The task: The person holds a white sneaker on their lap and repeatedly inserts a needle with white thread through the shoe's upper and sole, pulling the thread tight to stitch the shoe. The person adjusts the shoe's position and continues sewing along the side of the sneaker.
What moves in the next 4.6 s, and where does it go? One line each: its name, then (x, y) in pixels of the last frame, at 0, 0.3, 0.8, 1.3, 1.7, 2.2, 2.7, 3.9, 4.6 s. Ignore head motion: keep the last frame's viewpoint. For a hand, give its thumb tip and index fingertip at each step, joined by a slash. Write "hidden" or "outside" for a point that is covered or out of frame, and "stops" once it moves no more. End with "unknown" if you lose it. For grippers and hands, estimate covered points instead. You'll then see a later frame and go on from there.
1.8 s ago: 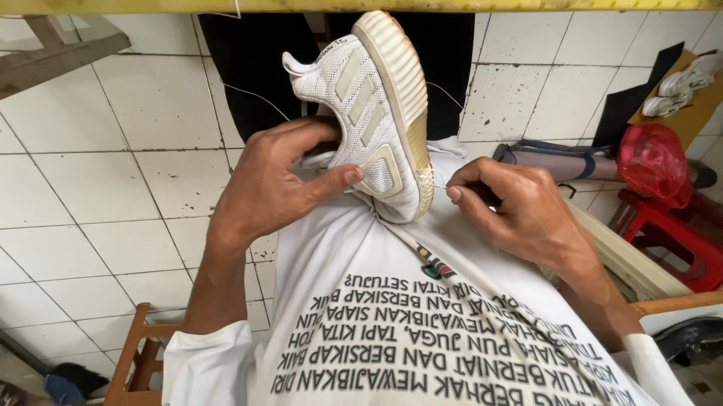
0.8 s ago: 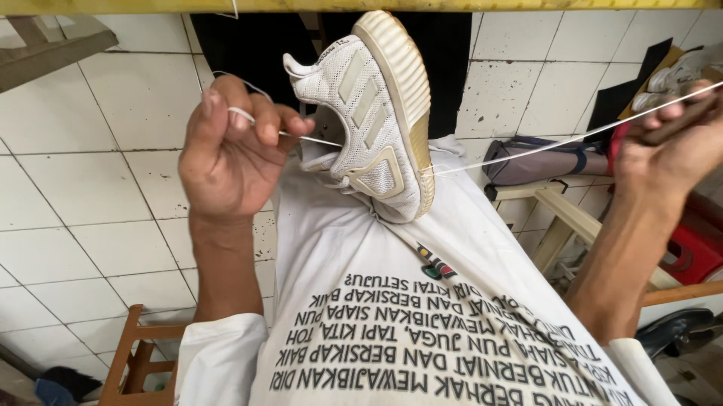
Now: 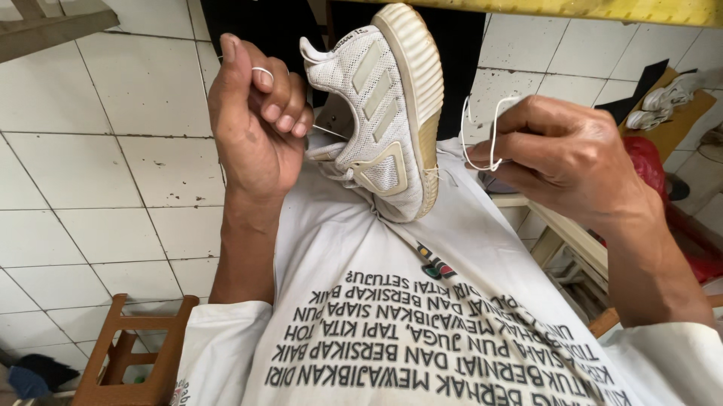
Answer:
white sneaker: (382, 115) (382, 115) (382, 115) (382, 115) (395, 122) (396, 117) (398, 125) (393, 112) (390, 112)
wooden-handled stitching awl: (483, 152) (430, 141) (423, 152) (450, 129) (540, 143) (534, 155) (545, 147) (482, 182) (482, 182)
white stitching thread: (480, 164) (422, 158) (415, 177) (433, 175) (469, 125) (460, 132) (463, 146) (460, 140) (458, 138)
left hand: (228, 49)/(265, 95) (227, 50)/(260, 100) (70, 52)/(109, 83) (197, 87)/(169, 73) (403, 192)/(382, 162) (404, 171)/(403, 154) (404, 172)/(406, 158) (408, 164)/(410, 152) (406, 166)/(409, 154)
right hand: (474, 167)/(477, 162) (416, 145)/(434, 157) (413, 149)/(416, 165) (437, 157)/(445, 164) (521, 149)/(533, 136) (525, 166)/(524, 143) (524, 147)/(520, 120) (461, 188)/(442, 159) (462, 186)/(439, 159)

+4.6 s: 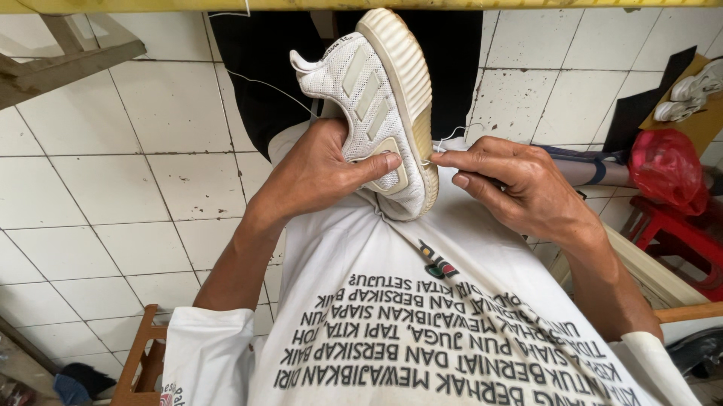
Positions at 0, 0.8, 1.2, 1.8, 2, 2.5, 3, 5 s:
white sneaker: (378, 113) (384, 115) (384, 116) (383, 110) (390, 113) (413, 106) (405, 123) (343, 260)
wooden-handled stitching awl: (480, 178) (460, 180) (438, 172) (430, 166) (461, 179) (501, 189) (489, 207) (424, 321)
white stitching thread: (451, 135) (448, 137) (445, 133) (446, 137) (458, 134) (289, 71) (293, 79) (417, 235)
left hand: (399, 165)/(404, 154) (399, 165)/(405, 159) (401, 166)/(404, 165) (399, 166)/(363, 178) (409, 168)/(401, 171) (424, 156)/(392, 164) (414, 162)/(392, 172) (364, 310)/(368, 288)
right hand: (460, 184)/(435, 158) (458, 185)/(443, 169) (454, 183)/(438, 176) (449, 175)/(439, 181) (452, 174)/(444, 169) (591, 47)/(600, 6) outside unknown

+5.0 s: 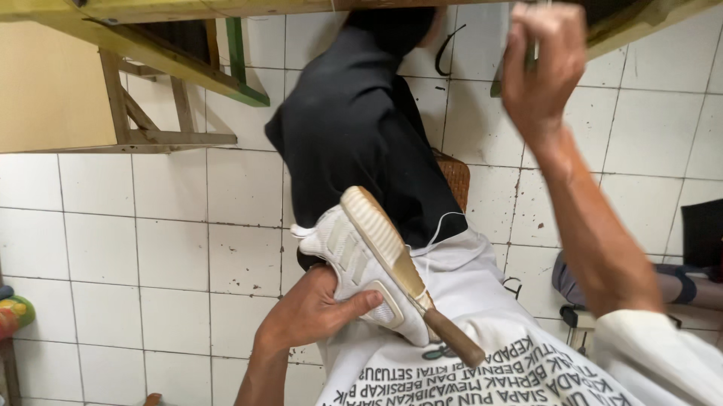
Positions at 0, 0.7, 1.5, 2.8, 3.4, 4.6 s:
white sneaker: (364, 262) (413, 206) (414, 189) (417, 182) (416, 182) (412, 187)
wooden-handled stitching awl: (452, 336) (471, 251) (463, 238) (457, 229) stops
white stitching thread: (441, 226) (456, 198) (453, 188) (458, 202) (455, 199) (452, 194)
left hand: (379, 304)/(387, 295) (421, 209)/(400, 220) (411, 199)/(420, 205) (412, 197)/(423, 195) (412, 192)/(424, 189) (407, 192)/(421, 185)

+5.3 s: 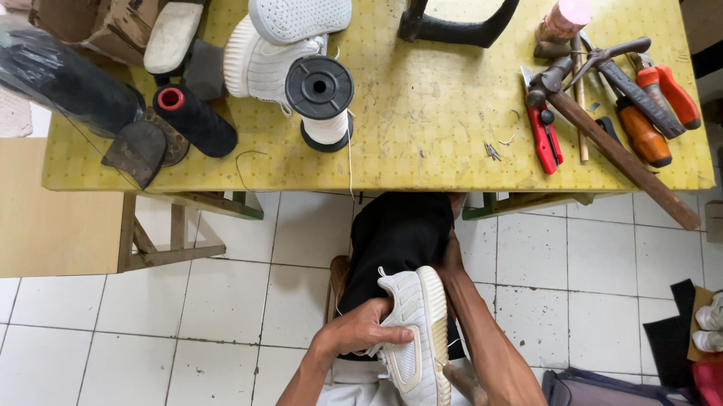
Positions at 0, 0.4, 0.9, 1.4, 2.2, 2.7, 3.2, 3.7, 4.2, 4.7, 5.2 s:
white sneaker: (416, 333) (417, 332) (410, 316) (408, 285) (411, 279) (417, 293) (419, 295) (423, 297) (438, 300) (438, 300) (445, 302)
wooden-handled stitching awl: (463, 382) (464, 382) (475, 371) (456, 345) (464, 336) (461, 337) (463, 335) (448, 328) (469, 336) (458, 330) (467, 335)
white stitching thread: (453, 343) (454, 340) (351, 294) (352, 273) (385, 283) (348, 279) (347, 284) (348, 288) (355, 290) stops
left hand: (413, 342)/(422, 326) (415, 340)/(423, 326) (418, 326)/(397, 345) (410, 314)/(385, 318) (384, 283)/(380, 290) (399, 314)/(399, 318) (404, 321)/(401, 323) (437, 331)/(411, 323) (431, 321)/(427, 325) (423, 321)/(420, 328) (433, 323)/(427, 329)
right hand: (445, 223)/(426, 223) (436, 217)/(419, 218) (484, 245)/(491, 233) (438, 357)/(446, 322) (445, 339)/(449, 330) (442, 339)/(448, 334) (444, 339)/(446, 330) (446, 335)/(452, 334) (456, 335)/(471, 340) (462, 337)/(472, 342) (465, 331)/(476, 344)

